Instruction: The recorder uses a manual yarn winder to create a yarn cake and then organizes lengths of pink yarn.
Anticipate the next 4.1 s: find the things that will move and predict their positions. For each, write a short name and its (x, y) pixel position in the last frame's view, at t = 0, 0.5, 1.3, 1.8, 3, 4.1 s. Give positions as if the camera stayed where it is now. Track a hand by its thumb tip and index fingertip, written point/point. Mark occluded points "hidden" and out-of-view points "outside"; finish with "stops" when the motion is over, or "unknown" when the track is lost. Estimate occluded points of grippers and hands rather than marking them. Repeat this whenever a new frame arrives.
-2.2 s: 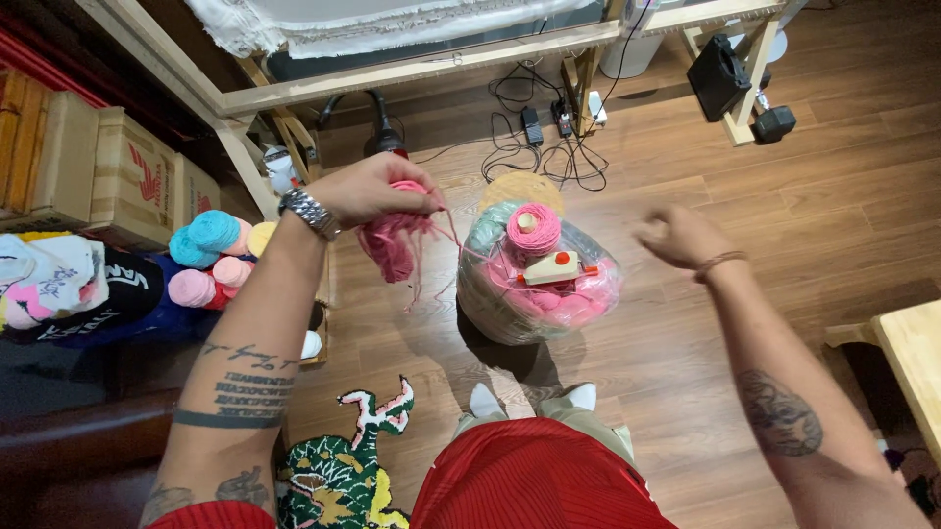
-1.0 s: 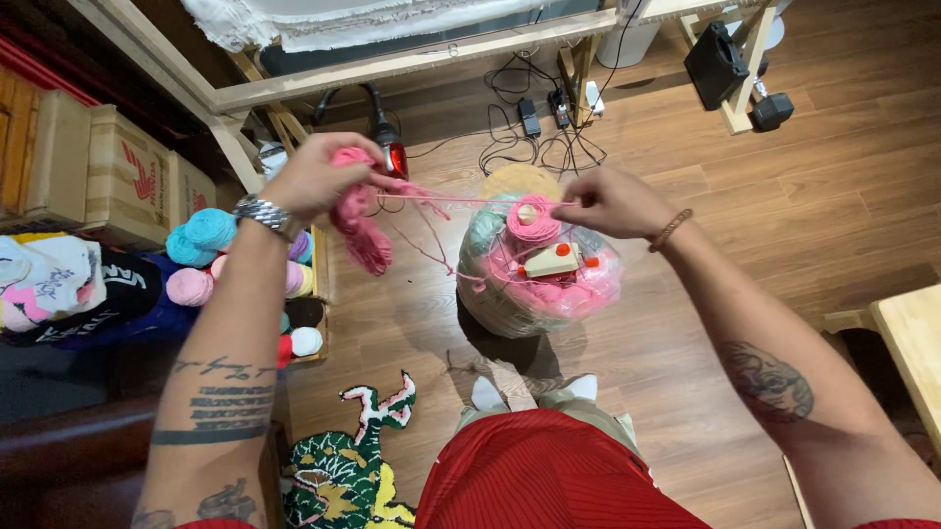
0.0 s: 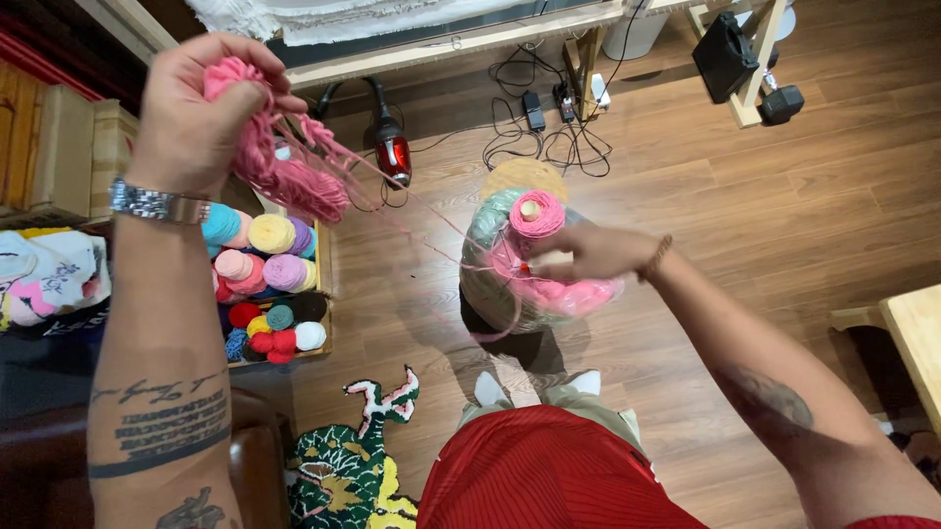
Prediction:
loose bundle of pink yarn: (269, 147) (76, 210) (176, 278) (375, 249) (460, 208) (477, 190)
left hand: (259, 88)/(274, 61) outside/(36, 63) (147, 211)/(156, 179) (428, 244)/(434, 211) (454, 192)/(464, 147) (486, 243)/(454, 209)
right hand: (542, 276)/(525, 263) (489, 277)/(485, 228) (384, 144)/(385, 165) outside (551, 138)/(550, 157) (479, 192)/(491, 212)

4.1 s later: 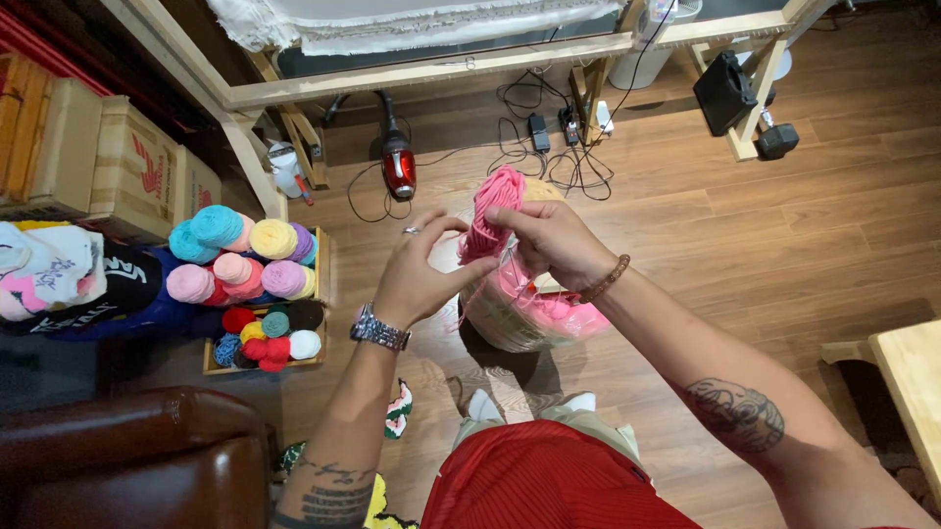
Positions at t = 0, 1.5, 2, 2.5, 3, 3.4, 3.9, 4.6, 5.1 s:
loose bundle of pink yarn: (493, 213) (333, 200) (362, 197) (493, 183) (324, 104) (282, 86) (327, 85) (497, 203) (453, 152)
left hand: (498, 265)/(467, 229) (322, 194)/(330, 180) (360, 171)/(372, 186) (512, 150)/(509, 175) (301, 47)/(331, 52) (262, 37)/(287, 42) (313, 38)/(327, 18) (486, 217)/(470, 212) (391, 108)/(450, 88)
right hand: (494, 216)/(505, 235) (683, 178)/(675, 181) (782, 197)/(781, 193) (526, 249)/(516, 202) (599, 278)/(598, 280) (659, 272)/(661, 229) (787, 227)/(764, 236) (848, 165)/(803, 139) (729, 227)/(713, 219)

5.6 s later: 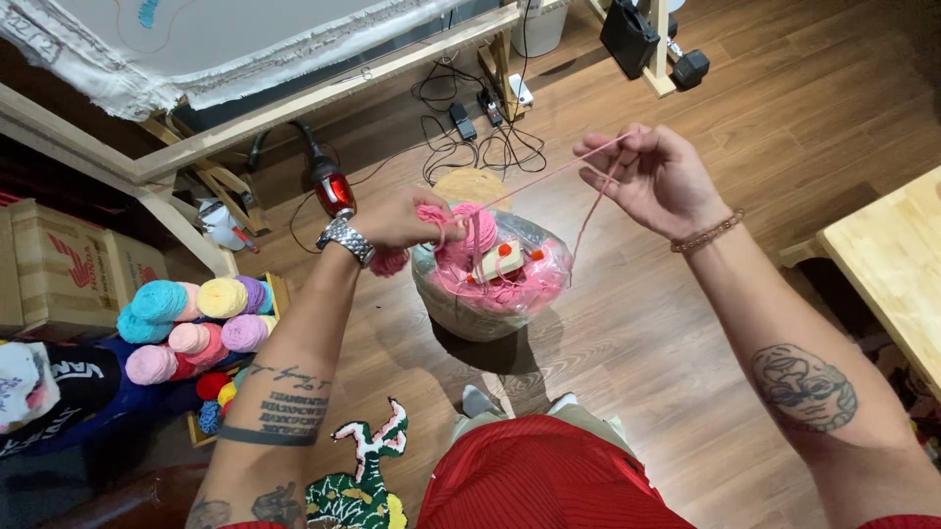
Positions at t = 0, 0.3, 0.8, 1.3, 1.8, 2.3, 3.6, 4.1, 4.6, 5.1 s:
loose bundle of pink yarn: (416, 232) (412, 227) (408, 236) (427, 234) (392, 229) (366, 221) (330, 222) (372, 239) (425, 244) (430, 244)
left hand: (457, 244)/(450, 237) (458, 235)/(454, 223) (460, 216)/(466, 208) (483, 213)/(485, 210) (442, 202)/(443, 211) (409, 183)/(410, 193) (366, 176)/(376, 185) (409, 195)/(421, 208) (447, 206)/(468, 217) (448, 201)/(474, 207)
right hand: (633, 135)/(635, 141) (621, 145)/(612, 143) (602, 142)/(590, 133) (496, 225)/(484, 222) (557, 162)/(550, 163) (626, 123)/(620, 127) (718, 113)/(707, 121) (773, 25)/(779, 60) (513, 178)/(508, 168) (498, 214)/(497, 197)

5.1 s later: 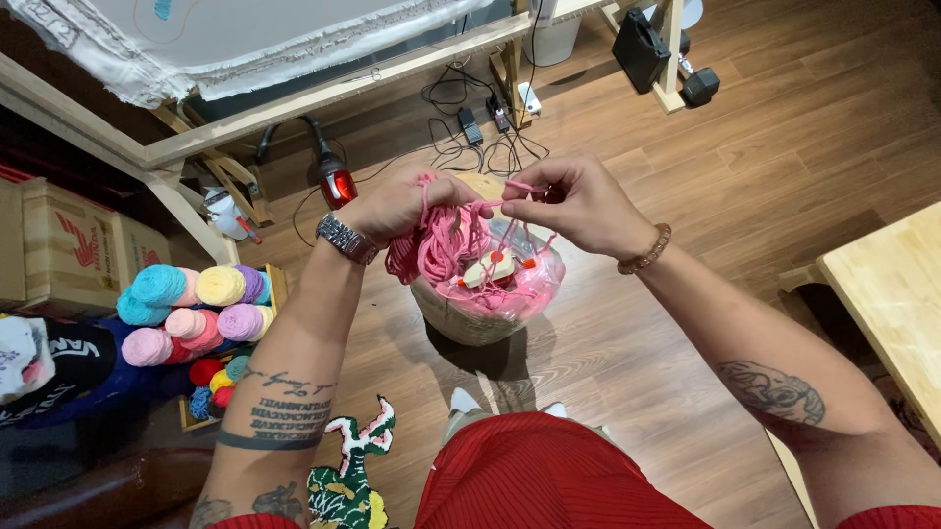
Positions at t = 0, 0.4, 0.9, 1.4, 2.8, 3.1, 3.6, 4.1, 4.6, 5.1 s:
loose bundle of pink yarn: (437, 240) (436, 239) (440, 236) (444, 233) (444, 235) (414, 234) (402, 235) (424, 242) (432, 250) (360, 244)
left hand: (457, 198)/(483, 206) (453, 195)/(473, 206) (462, 195)/(471, 209) (477, 196)/(480, 194) (471, 200)/(468, 204) (438, 197)/(437, 202) (420, 195)/(422, 202) (450, 196)/(460, 202) (458, 212)/(475, 217) (401, 207)/(410, 218)
right hand: (506, 214)/(506, 197) (521, 208)/(520, 193) (524, 220)/(522, 205) (504, 211)/(506, 195) (565, 155)/(549, 167) (821, 85)/(812, 120) (890, 177)/(869, 179) (648, 201)/(678, 178) (531, 200)/(517, 202) (710, 125)/(705, 138)

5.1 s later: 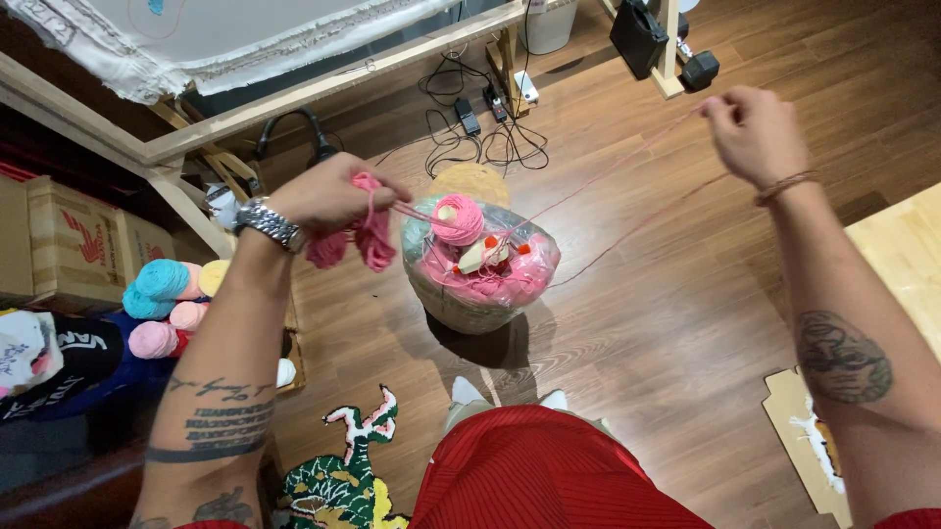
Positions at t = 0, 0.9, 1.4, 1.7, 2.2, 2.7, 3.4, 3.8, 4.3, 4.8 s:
loose bundle of pink yarn: (357, 232) (132, 171) (187, 128) (268, 118) (481, 123) (365, 152) (521, 213) (445, 213) (331, 190) (421, 198)
left hand: (396, 195)/(406, 205) (63, 119)/(74, 110) (129, 53)/(133, 42) (238, 18)/(255, 18) (511, 20)/(507, 45) (428, 59)/(437, 65) (569, 206)/(564, 189) (511, 197)/(505, 208) (361, 118)/(368, 144) (468, 132)/(478, 153)
right hand: (711, 104)/(706, 118) outside/(933, 209) (781, 203)/(796, 204) (773, 190)/(768, 210) (542, 257)/(523, 223) (543, 255)/(529, 261) (564, 180)/(559, 191) (600, 184)/(608, 185) (643, 195)/(651, 203) (649, 137)/(641, 155)

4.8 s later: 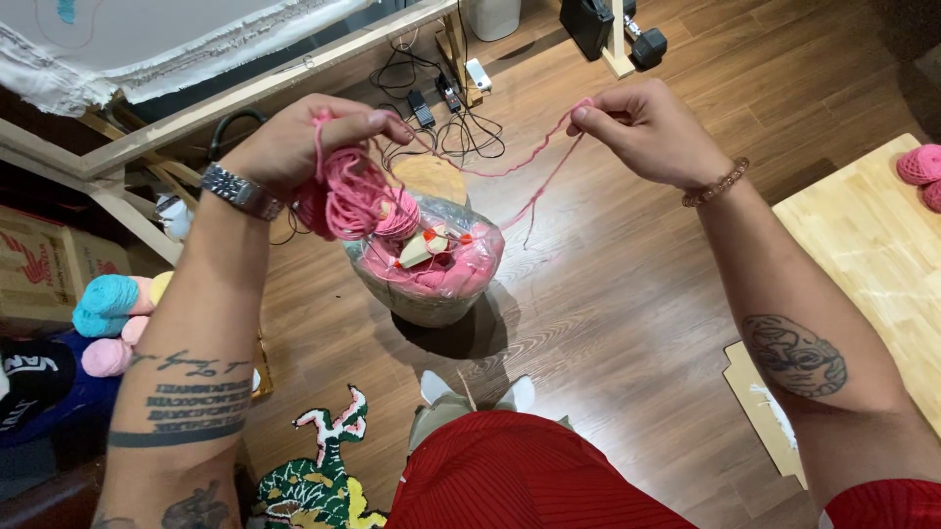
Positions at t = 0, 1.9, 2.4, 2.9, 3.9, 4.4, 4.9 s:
loose bundle of pink yarn: (347, 191) (75, 202) (88, 172) (83, 206) (331, 231) (402, 219) (451, 225)
right hand: (573, 115)/(569, 134) (808, 222)/(814, 243) (880, 166)/(862, 181) (820, 234)/(859, 245) (425, 147)/(427, 167) (443, 241)/(439, 229) (572, 195)/(587, 218)

